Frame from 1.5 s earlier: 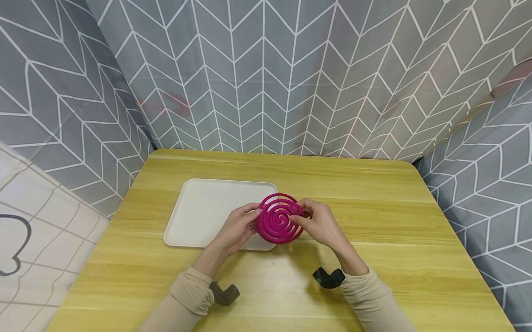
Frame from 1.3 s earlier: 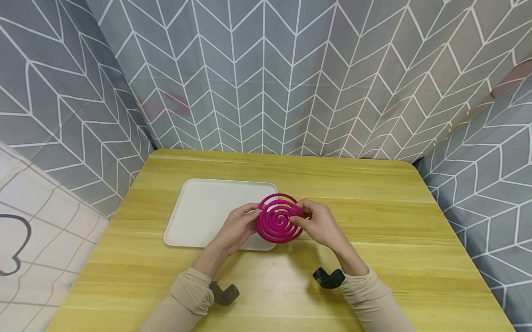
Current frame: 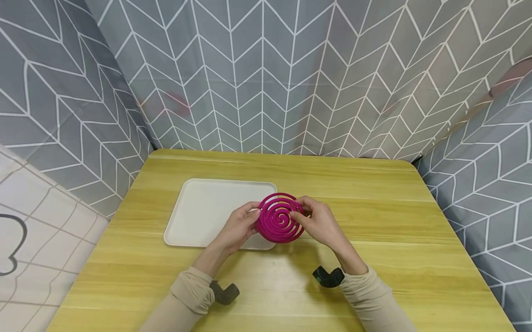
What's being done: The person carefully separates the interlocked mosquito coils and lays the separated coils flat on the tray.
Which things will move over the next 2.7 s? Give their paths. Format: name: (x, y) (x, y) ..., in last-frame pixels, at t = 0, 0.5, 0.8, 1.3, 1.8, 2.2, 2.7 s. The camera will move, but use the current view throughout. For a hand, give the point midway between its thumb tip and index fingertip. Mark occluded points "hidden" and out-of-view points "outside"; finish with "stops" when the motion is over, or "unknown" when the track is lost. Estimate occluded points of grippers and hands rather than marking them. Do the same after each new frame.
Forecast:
magenta spiral mosquito coil: (278, 220) (279, 221) (280, 222) (278, 219) (260, 211) (225, 214) (205, 216)
magenta spiral mosquito coil: (282, 217) (282, 218) (282, 218) (283, 214) (293, 204) (284, 211) (267, 217)
left hand: (262, 209) (262, 210) (262, 209) (259, 207) (241, 202) (207, 204) (184, 207)
right hand: (288, 212) (290, 215) (289, 213) (292, 209) (303, 201) (292, 206) (275, 210)

